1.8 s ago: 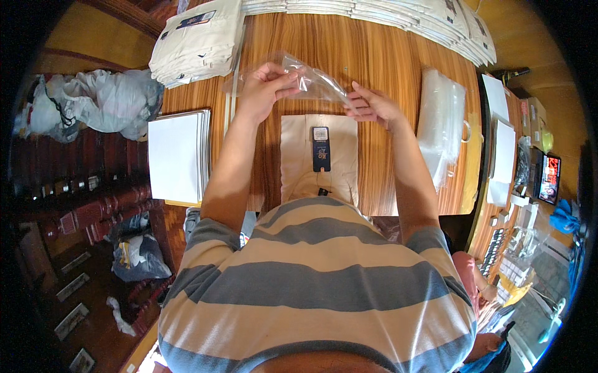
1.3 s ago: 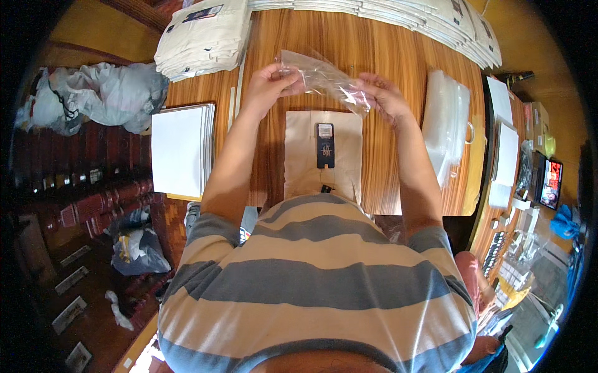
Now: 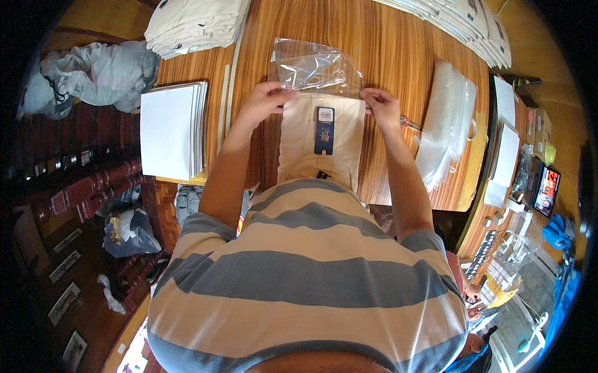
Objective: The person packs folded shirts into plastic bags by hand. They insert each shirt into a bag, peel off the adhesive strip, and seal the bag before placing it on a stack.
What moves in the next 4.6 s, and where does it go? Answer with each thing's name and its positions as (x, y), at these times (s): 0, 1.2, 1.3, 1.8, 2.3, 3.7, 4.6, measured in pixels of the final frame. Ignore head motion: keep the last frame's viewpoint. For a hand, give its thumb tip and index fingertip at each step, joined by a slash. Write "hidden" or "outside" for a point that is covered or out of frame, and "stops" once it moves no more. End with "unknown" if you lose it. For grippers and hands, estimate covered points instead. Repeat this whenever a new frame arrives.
clear plastic bag: (316, 70) (327, 83) (326, 88) (319, 111) (324, 134) (300, 120) (306, 139)
folded cream shirt with tag: (321, 138) (324, 138) (324, 138) (322, 139) (324, 138) (296, 113) (305, 133)
left hand: (292, 95)/(291, 90) (297, 103)/(294, 96) (296, 107)/(295, 103) (286, 134)/(284, 122) (282, 172)/(284, 169) (304, 199)/(309, 154) (292, 194)/(298, 190)
right hand: (363, 92)/(363, 92) (368, 106)/(365, 114) (366, 112)/(363, 120) (358, 151)/(367, 137) (356, 181)/(358, 177) (321, 146)/(322, 144) (329, 209)/(334, 197)

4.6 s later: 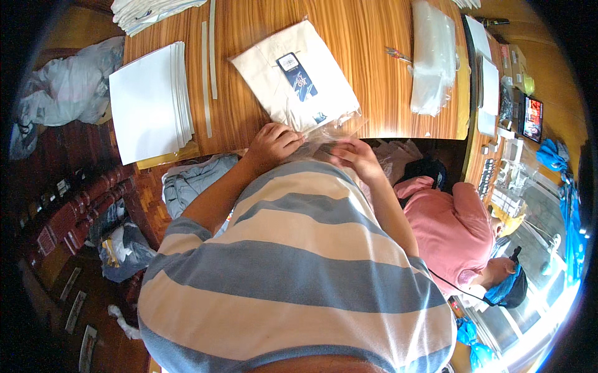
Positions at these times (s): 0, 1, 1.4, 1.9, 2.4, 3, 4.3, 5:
clear plastic bag: (299, 84) (293, 60) (316, 43) (308, 46) (311, 43) (315, 41) (316, 45) (315, 48)
folded cream shirt with tag: (296, 78) (280, 57) (319, 34) (476, 92) (312, 31) (310, 31) (311, 35) (310, 38)
left hand: (295, 144)/(302, 138) (329, 75)/(328, 52) (345, 61)/(356, 38) unknown
right hand: (336, 154)/(338, 141) (332, 111)/(320, 125) (351, 93)/(355, 83) (362, 88)/(361, 75) (365, 82)/(360, 74) (368, 108)/(368, 98) (339, 123)/(335, 113) (336, 145)/(328, 131)

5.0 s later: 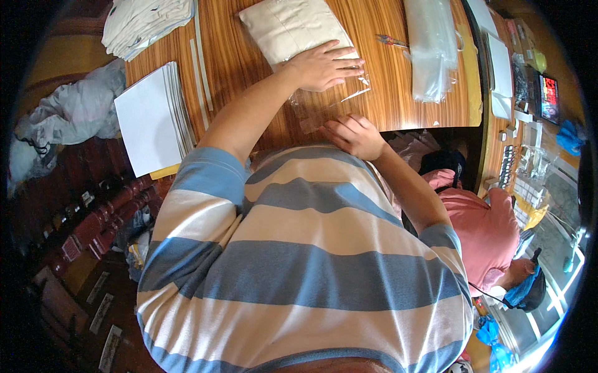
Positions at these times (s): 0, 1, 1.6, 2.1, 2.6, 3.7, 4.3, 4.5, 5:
clear plastic bag: (303, 47) (304, 59) (302, 53) (306, 46) (305, 70) (303, 69) (308, 69) stops
folded cream shirt with tag: (297, 37) (304, 58) (302, 52) (306, 45) (305, 70) (304, 68) (308, 68) stops
left hand: (344, 81)/(360, 71) (264, 73)/(271, 79) (262, 64)/(254, 64) (302, 75)/(293, 49) (290, 61)/(300, 35) (308, 74)/(311, 50) (314, 73)/(314, 48) stops
right hand: (336, 142)/(326, 129) (347, 69)/(343, 76) (344, 54)/(342, 69) (298, 67)/(299, 47) (319, 78)/(323, 54) (304, 70)/(320, 44) (306, 66)/(322, 40) unknown

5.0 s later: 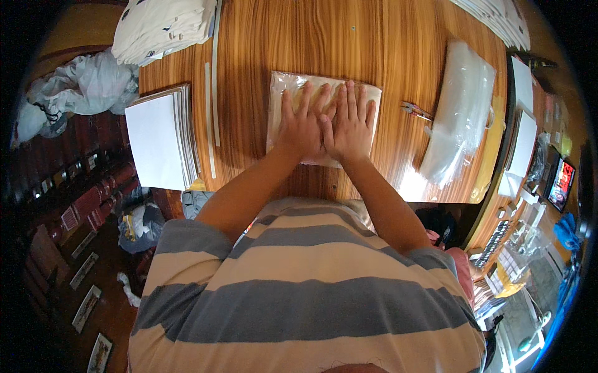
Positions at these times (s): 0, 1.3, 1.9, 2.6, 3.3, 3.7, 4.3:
clear plastic bag: (323, 119) (327, 128) (307, 142) (308, 150) (422, 140) (510, 24) outside
folded cream shirt with tag: (323, 119) (327, 128) (307, 142) (308, 150) (422, 140) (510, 24) outside
left hand: (329, 127)/(336, 99) (327, 113)/(330, 85) (303, 162)/(283, 115) (278, 139)/(267, 113) (365, 177)/(397, 172) (367, 120)/(356, 76) (352, 131)/(341, 89)
right hand: (322, 116)/(346, 87) (328, 106)/(340, 82) (373, 129)/(388, 130) (371, 135)/(383, 139) (456, 125)/(447, 110) (532, 39)/(529, 33) unknown

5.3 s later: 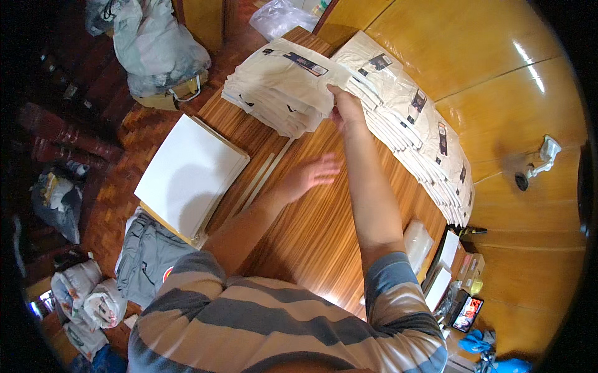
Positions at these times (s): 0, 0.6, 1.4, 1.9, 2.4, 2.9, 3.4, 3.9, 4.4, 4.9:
folded cream shirt with tag: (290, 75) (323, 164) (318, 249) stops
small thread snips: hidden hidden (367, 249) (362, 248) (335, 255) (329, 250) (354, 257) (357, 259) (343, 258) (340, 257)
left hand: (325, 162)/(336, 158) (281, 145)/(302, 135) (318, 260)/(321, 251) (324, 252)/(324, 249) (317, 244)/(314, 242) (314, 250)/(312, 248) (324, 268)/(326, 261) (325, 259)/(326, 257) (330, 250)/(327, 248) (325, 253)/(323, 251)
right hand: (327, 86)/(327, 91) (347, 194)/(349, 189) (369, 255)/(373, 248) (358, 249)/(364, 245) (327, 259)/(333, 250) (322, 253)/(327, 246) (347, 256)/(353, 250) (349, 257)/(353, 251) (334, 261)/(339, 251) (334, 258)/(338, 251)

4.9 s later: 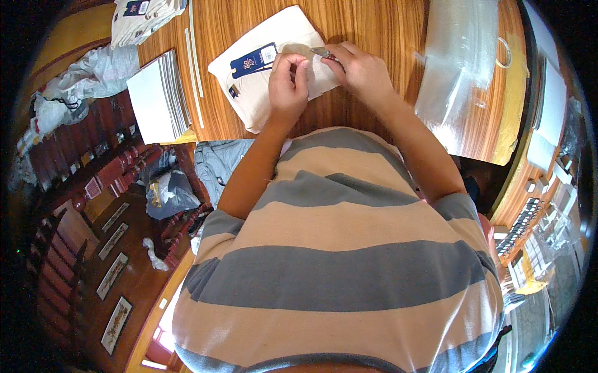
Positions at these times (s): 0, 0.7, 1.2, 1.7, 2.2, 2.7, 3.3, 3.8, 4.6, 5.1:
folded cream shirt with tag: (274, 67) (274, 68) (275, 67) (273, 68) (273, 68) (273, 68) (273, 68) (273, 68) (280, 69) (286, 73)
small thread snips: (326, 55) (349, 48) (370, 44) (370, 43) (297, 47) (294, 46) (293, 45) (352, 17) stops
left hand: (305, 62)/(303, 61) (272, 73)/(264, 51) (253, 64)/(246, 53) (278, 62)/(273, 57) (265, 48)/(262, 47) (276, 55)/(273, 56) (296, 80)/(289, 82) (242, 168)/(245, 168) (242, 57)/(241, 40) (251, 86)/(248, 74)
right hand: (325, 61)/(330, 50) (344, 55)/(352, 41) (366, 47)/(374, 34) (364, 47)/(375, 35) (297, 56)/(301, 40) (294, 53)/(303, 47) (293, 53)/(297, 41) (353, 22)/(358, 8) (305, 53)/(307, 40) (338, 65)/(365, 53)

